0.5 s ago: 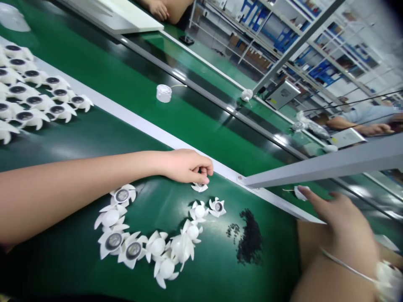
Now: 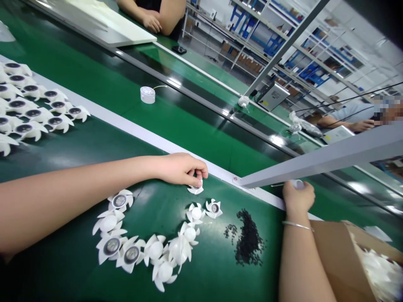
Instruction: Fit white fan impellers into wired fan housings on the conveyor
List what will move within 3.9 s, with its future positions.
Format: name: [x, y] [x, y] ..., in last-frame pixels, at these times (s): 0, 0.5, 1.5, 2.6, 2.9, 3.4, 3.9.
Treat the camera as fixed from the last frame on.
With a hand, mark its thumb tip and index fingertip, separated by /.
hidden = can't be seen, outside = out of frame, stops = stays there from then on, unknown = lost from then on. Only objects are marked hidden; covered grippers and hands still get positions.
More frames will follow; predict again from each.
white fan impeller: [213, 208] [213, 208] hidden [215, 209] [209, 189] [202, 182] [206, 173]
white wired fan housing: [288, 204] [224, 189] [184, 186] [217, 139] stops
left hand: [201, 186]/[205, 181] [206, 174]/[205, 174] [197, 186]/[204, 172] [209, 237]/[215, 227] [201, 208]/[215, 198] [199, 190]/[204, 186] [206, 188]/[210, 181]

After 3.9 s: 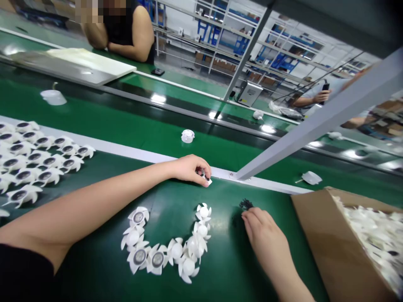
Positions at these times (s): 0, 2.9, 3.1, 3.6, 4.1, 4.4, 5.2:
white fan impeller: [203, 212] [203, 212] [203, 212] [203, 212] [203, 212] [203, 214] [211, 195]
white wired fan housing: [312, 178] [232, 168] [210, 172] [208, 174] [227, 143] stops
left hand: [207, 189]/[210, 182] [215, 171]/[215, 171] [215, 163]/[214, 167] [213, 179]/[214, 173] [199, 201]/[217, 206] [198, 208]/[212, 215] [214, 198]/[218, 186]
right hand: [245, 218]/[243, 218] [228, 186]/[232, 180] [212, 189]/[215, 183] [212, 190]/[210, 185] [238, 197]/[236, 200] [244, 212]/[243, 220] [232, 197]/[230, 200]

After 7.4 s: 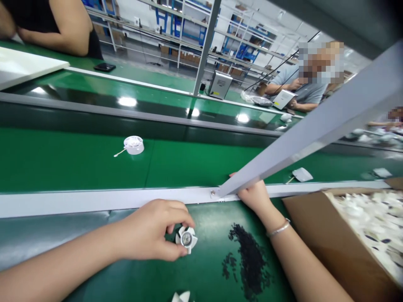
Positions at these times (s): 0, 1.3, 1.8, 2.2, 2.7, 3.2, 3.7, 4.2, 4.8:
white fan impeller: [186, 239] [187, 239] [186, 239] [187, 229] hidden hidden hidden hidden hidden
white fan impeller: [181, 298] [181, 298] [181, 298] [181, 298] [181, 298] [181, 298] [181, 298] outside [193, 263]
white wired fan housing: [302, 174] hidden [273, 174] [248, 190] [158, 249] [173, 241] [169, 253] [145, 170] [145, 170]
left hand: [180, 253]/[194, 234] [182, 252]/[193, 233] [183, 258]/[192, 233] [189, 250]/[193, 222] [187, 210]/[190, 209] [190, 226]/[195, 208] [188, 222]/[184, 208] [167, 297]/outside [177, 270]/[198, 271]
right hand: [238, 184]/[232, 180] [261, 173]/[284, 166] [264, 174]/[272, 166] unknown

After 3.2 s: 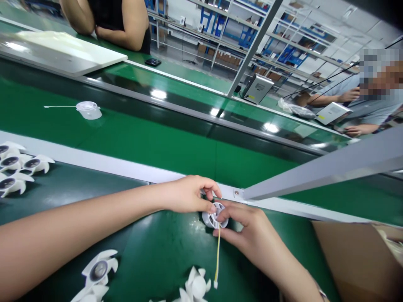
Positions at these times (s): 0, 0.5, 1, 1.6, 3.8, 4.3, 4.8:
white fan impeller: [198, 285] [198, 285] [197, 291] [211, 247] [202, 224] [200, 228] [197, 223]
white wired fan housing: [215, 216] [210, 227] [40, 131] stops
left hand: [217, 214]/[221, 199] [218, 208]/[213, 197] [193, 263]/outside [202, 246]/[221, 253] [213, 243]/[218, 224] [211, 246]/[218, 224] [202, 234]/[214, 225]
right hand: [214, 232]/[218, 227] [217, 225]/[217, 220] [253, 240]/[252, 252] [262, 253]/[258, 263] unknown

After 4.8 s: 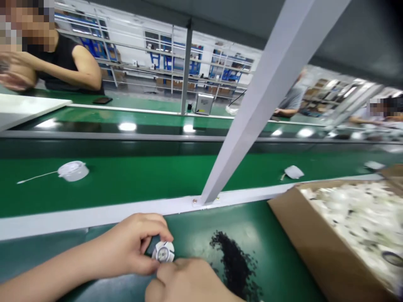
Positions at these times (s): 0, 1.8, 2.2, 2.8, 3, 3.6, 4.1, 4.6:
white fan impeller: [163, 253] [162, 258] [162, 256] [162, 254] [162, 255] [161, 254] [150, 267] hidden
white wired fan housing: [293, 172] hidden [172, 255] [184, 257] [189, 248] [200, 260] [174, 244] [161, 256]
left hand: [158, 265]/[172, 248] [161, 278]/[171, 249] [157, 273]/[169, 248] [159, 276]/[170, 246] [158, 276]/[171, 245] [160, 276]/[170, 246] [146, 280]/[174, 223] [150, 271]/[173, 226]

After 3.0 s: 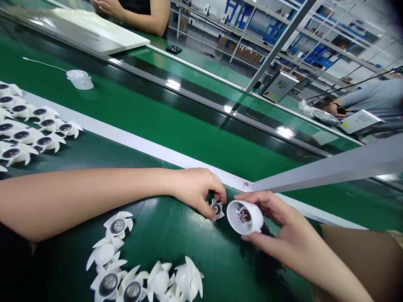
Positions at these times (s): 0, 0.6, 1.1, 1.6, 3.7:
white wired fan housing: [244, 217] [279, 234] [233, 207] [217, 209] [224, 194]
left hand: [213, 221]/[224, 206] [216, 223]/[225, 206] [217, 221]/[231, 191] [214, 216]/[229, 193] [223, 200]/[222, 191]
right hand: [244, 230]/[242, 204] [276, 281]/[270, 206] [234, 218]/[240, 191] [223, 221]/[220, 212] [231, 217]/[226, 206]

